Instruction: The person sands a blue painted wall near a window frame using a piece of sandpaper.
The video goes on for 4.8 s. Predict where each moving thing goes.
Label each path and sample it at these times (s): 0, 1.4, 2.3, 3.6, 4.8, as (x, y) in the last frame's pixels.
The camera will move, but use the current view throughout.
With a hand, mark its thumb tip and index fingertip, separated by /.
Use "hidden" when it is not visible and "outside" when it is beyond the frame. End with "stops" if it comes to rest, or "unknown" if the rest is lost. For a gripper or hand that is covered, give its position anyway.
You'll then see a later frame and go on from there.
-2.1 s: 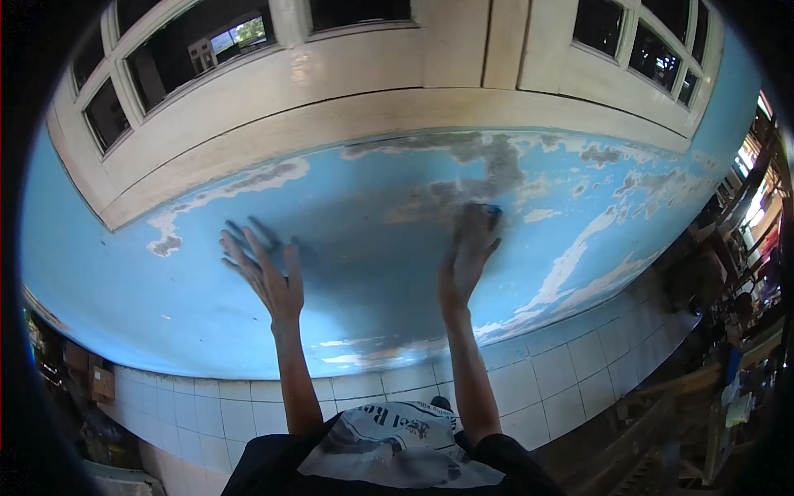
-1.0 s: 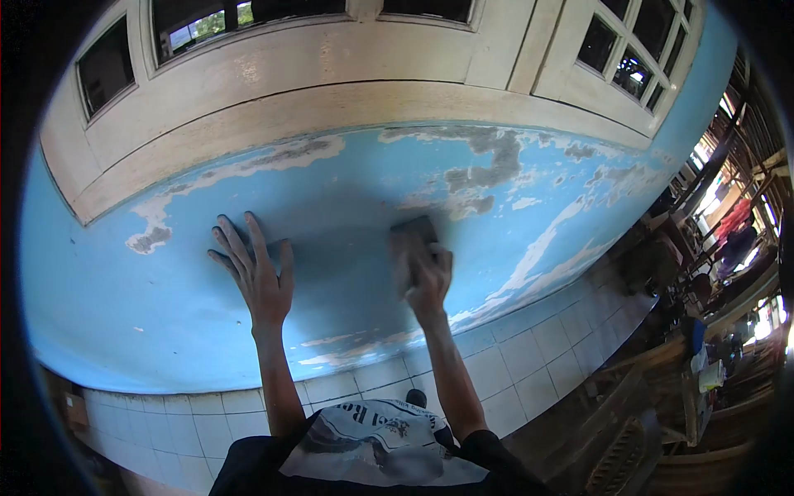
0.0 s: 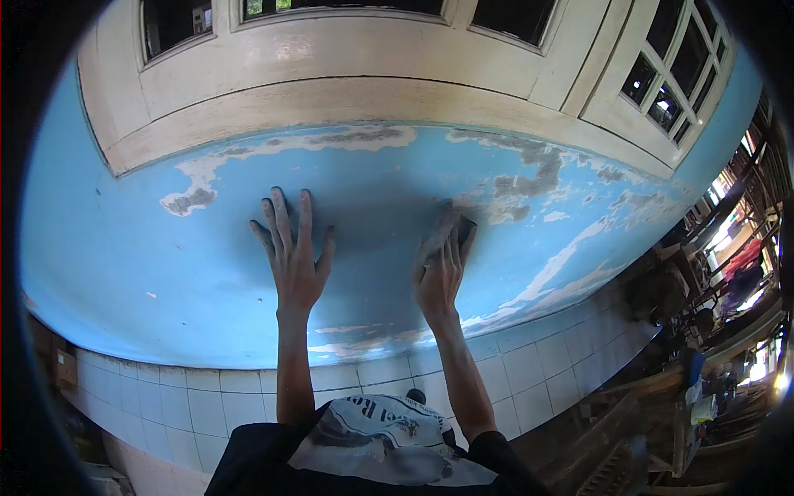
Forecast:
dark gray sandpaper sheet: (454, 238) (425, 252) (431, 253) (406, 259) (417, 257)
left hand: (328, 231)/(301, 193) (266, 192)/(262, 154) stops
right hand: (438, 241)/(451, 214) (413, 253)/(407, 235) (407, 255)/(404, 238) (393, 254)/(393, 237) (387, 255)/(406, 235)

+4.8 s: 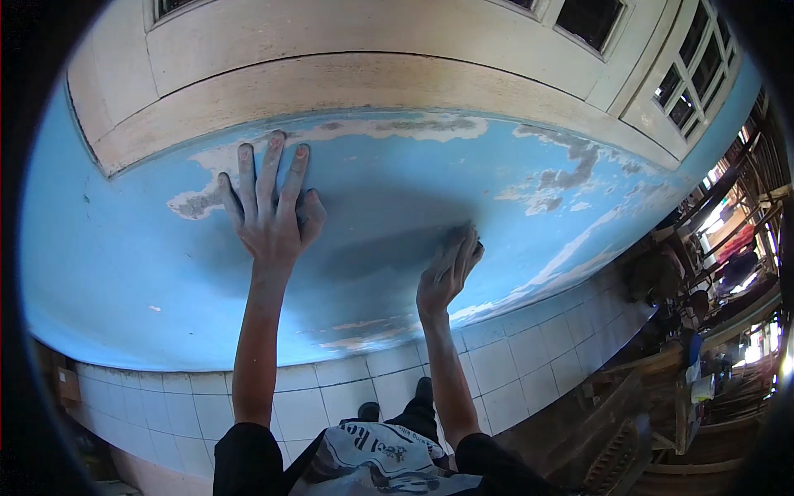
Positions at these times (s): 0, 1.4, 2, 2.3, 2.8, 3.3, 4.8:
dark gray sandpaper sheet: (462, 250) (460, 250) (463, 245) (458, 249) (492, 233) (525, 213) (561, 187)
left hand: (304, 186)/(301, 147) (305, 188)/(297, 152) (307, 187)/(297, 149) (305, 187)/(297, 151) (306, 187)/(296, 151) (305, 188)/(294, 151) (352, 206)/(337, 166)
right hand: (428, 249)/(450, 228) (435, 253)/(436, 233) (430, 256)/(432, 233) (429, 254)/(431, 230) (454, 238)/(457, 217) (482, 216)/(509, 193) (537, 176)/(572, 164)

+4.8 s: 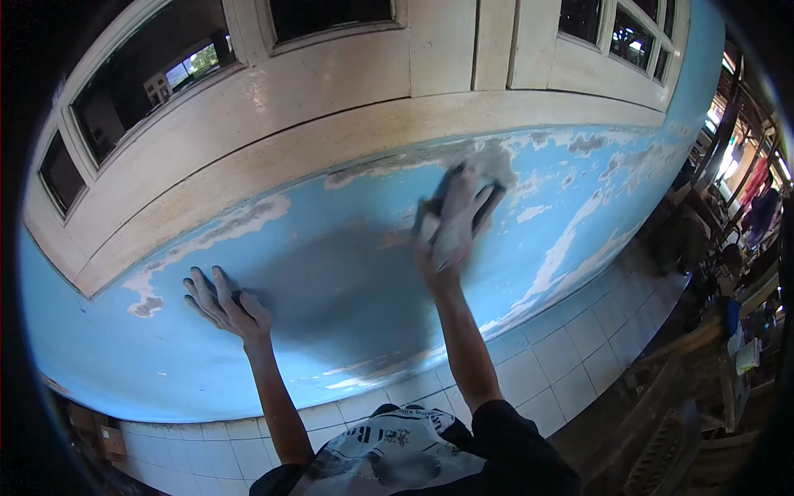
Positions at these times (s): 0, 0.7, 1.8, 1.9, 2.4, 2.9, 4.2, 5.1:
dark gray sandpaper sheet: (460, 211) (481, 201) (503, 203) (501, 200) (504, 206) (502, 212) (499, 215) (382, 244)
left hand: (238, 293)/(213, 265) (238, 293)/(212, 266) (238, 291)/(214, 265) (238, 292)/(214, 266) (237, 294)/(214, 268) (238, 292)/(213, 267) (237, 292)/(214, 268) (220, 316)/(198, 293)
right hand: (425, 206)/(467, 175) (424, 211)/(455, 180) (470, 221)/(472, 188) (470, 221)/(471, 188) (472, 218)/(473, 185) (471, 224)/(469, 190) (466, 214)/(468, 181) (342, 267)/(349, 222)

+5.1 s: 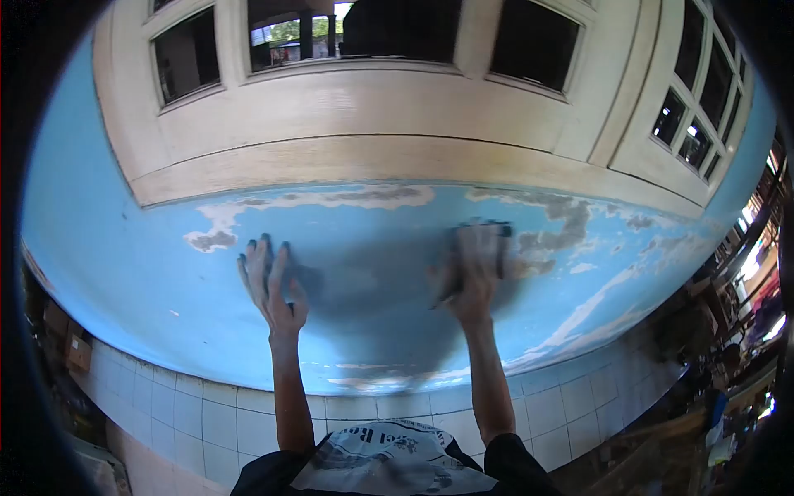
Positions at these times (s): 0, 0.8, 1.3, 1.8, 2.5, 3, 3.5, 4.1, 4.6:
dark gray sandpaper sheet: (475, 258) (446, 258) (446, 254) (451, 245) (453, 259) (439, 223) (443, 259) (439, 257) (240, 279)
left hand: (290, 277)/(279, 247) (217, 277)/(195, 250) (222, 276)/(198, 250) (226, 274)/(198, 251) (227, 273)/(197, 252) (227, 275)/(199, 253) (231, 278)/(203, 256) (178, 279)/(162, 256) (182, 266)/(175, 241)
right hand: (430, 267)/(456, 231) (419, 255)/(424, 230) (419, 250)/(422, 229) (426, 243)/(422, 225) (421, 247)/(421, 230) (408, 223)/(402, 204) (428, 256)/(422, 231) (416, 270)/(447, 235) (236, 304)/(216, 264)

